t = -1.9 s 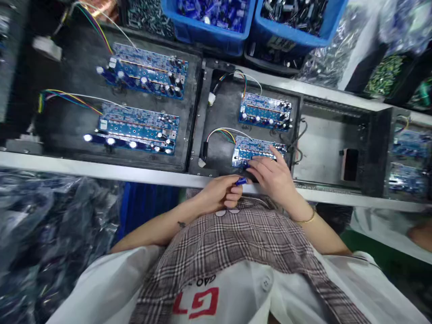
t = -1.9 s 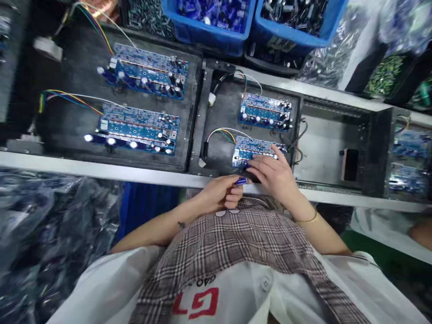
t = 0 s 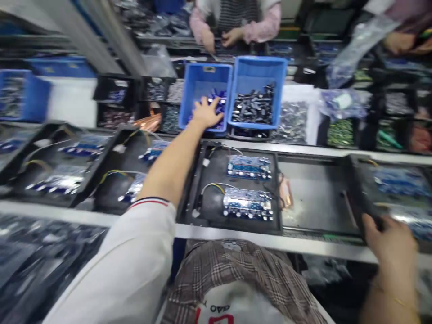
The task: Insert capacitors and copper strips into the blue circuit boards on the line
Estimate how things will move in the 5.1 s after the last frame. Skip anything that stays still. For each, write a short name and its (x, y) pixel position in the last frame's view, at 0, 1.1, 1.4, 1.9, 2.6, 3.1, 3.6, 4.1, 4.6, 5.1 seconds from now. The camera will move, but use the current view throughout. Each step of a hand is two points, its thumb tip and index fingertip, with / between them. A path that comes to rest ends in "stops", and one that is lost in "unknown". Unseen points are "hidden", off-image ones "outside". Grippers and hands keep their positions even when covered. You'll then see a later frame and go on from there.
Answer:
handful of blue capacitors: (213, 104) (243, 101) (313, 194) (325, 196) (335, 200) (333, 198) (331, 198) (330, 200) (330, 204) (329, 204)
blue capacitor: hidden hidden (336, 186) (352, 179) (343, 180) hidden hidden hidden hidden hidden
left hand: (224, 116)/(217, 100) (252, 102)/(249, 108) (338, 194)/(331, 194) (332, 189)/(343, 190) (345, 189)/(348, 194) (340, 184)/(349, 192) (339, 184)/(341, 190) (336, 183)/(336, 187) (344, 190)/(344, 193) (336, 190)/(339, 200)

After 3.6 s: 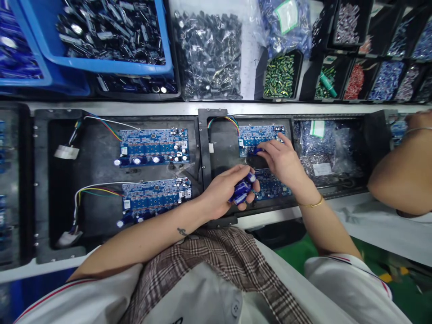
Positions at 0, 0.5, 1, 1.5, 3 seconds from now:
handful of blue capacitors: (242, 188) (242, 190) (240, 196) (239, 197) (250, 244)
left hand: (252, 168)/(255, 175) (249, 167)/(251, 170) (255, 178)/(259, 177) (248, 177)/(250, 190) (260, 231)/(267, 234)
right hand: (260, 153)/(256, 149) (253, 165)/(246, 160) (249, 154)/(241, 152) (257, 186)/(246, 171) (270, 215)/(262, 207)

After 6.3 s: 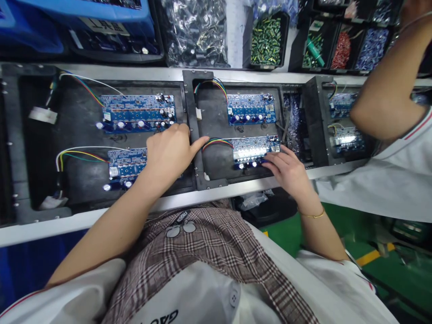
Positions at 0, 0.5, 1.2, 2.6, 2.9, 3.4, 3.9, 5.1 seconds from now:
black tray with two blue circuit boards: (236, 129) (244, 133) (213, 148) (59, 138) stops
handful of black capacitors: hidden hidden hidden hidden outside outside (93, 156) (106, 152)
black capacitor: hidden hidden hidden outside outside (143, 99) (147, 105) hidden
left hand: (208, 139)/(188, 139) (202, 138)/(187, 137) (105, 152)/(95, 158) outside outside outside (107, 135)/(112, 137) (120, 135)/(120, 134)
right hand: (265, 165)/(262, 159) (294, 135)/(298, 127) (266, 142)/(275, 122) (105, 3)/(99, 4) (97, 2)/outside (148, 101)/(140, 102) (144, 99)/(149, 105) (145, 115)/(143, 116)

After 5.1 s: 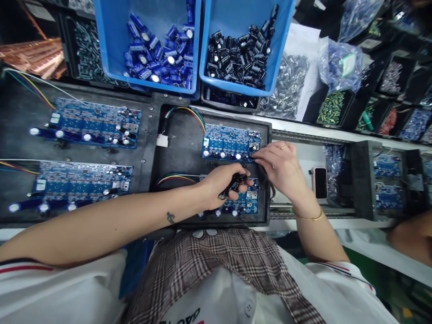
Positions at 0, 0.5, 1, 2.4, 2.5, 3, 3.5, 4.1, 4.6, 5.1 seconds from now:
handful of black capacitors: (234, 184) (236, 185) (234, 183) (230, 204) (228, 211) (229, 229) (231, 264) (231, 253) (236, 255) (230, 255)
left hand: (246, 174)/(250, 174) (251, 167)/(257, 169) (248, 169)/(254, 175) (244, 190)/(249, 192) (241, 195)/(247, 196) (245, 207)/(245, 211) (255, 245)/(262, 246) (247, 225)/(253, 242) (247, 234)/(257, 246) (249, 231)/(255, 241)
right hand: (258, 159)/(252, 158) (260, 163)/(254, 157) (266, 151)/(259, 150) (267, 164)/(262, 158) (265, 164)/(263, 160) (255, 216)/(250, 199) (258, 206)/(254, 198) (255, 212)/(251, 200) (256, 216)/(255, 209) (255, 225)/(251, 212)

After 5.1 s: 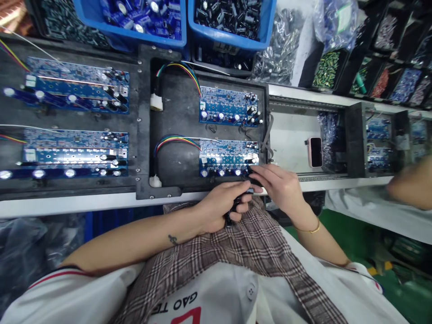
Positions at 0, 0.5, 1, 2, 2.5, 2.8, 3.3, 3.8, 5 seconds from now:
left hand: (252, 183)/(259, 191) (253, 193)/(263, 196) (254, 185)/(260, 189) unknown
right hand: (257, 179)/(252, 169) (266, 167)/(260, 163) (265, 168)/(259, 162) (274, 174)/(272, 169) (267, 176)/(266, 171) (263, 178)/(261, 173) (267, 180)/(262, 170) (267, 175)/(262, 171) (264, 178)/(258, 170)

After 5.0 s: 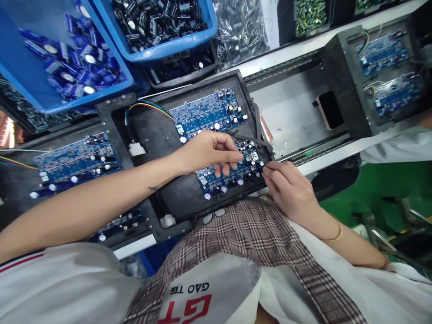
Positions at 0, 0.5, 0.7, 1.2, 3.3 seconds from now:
left hand: (248, 160)/(236, 159) (246, 163)/(237, 162) (247, 164)/(237, 161) (244, 175)/(237, 168) unknown
right hand: (270, 178)/(259, 173) (269, 182)/(257, 177) (271, 175)/(266, 173) (269, 176)/(265, 175) (231, 92)/(227, 95)

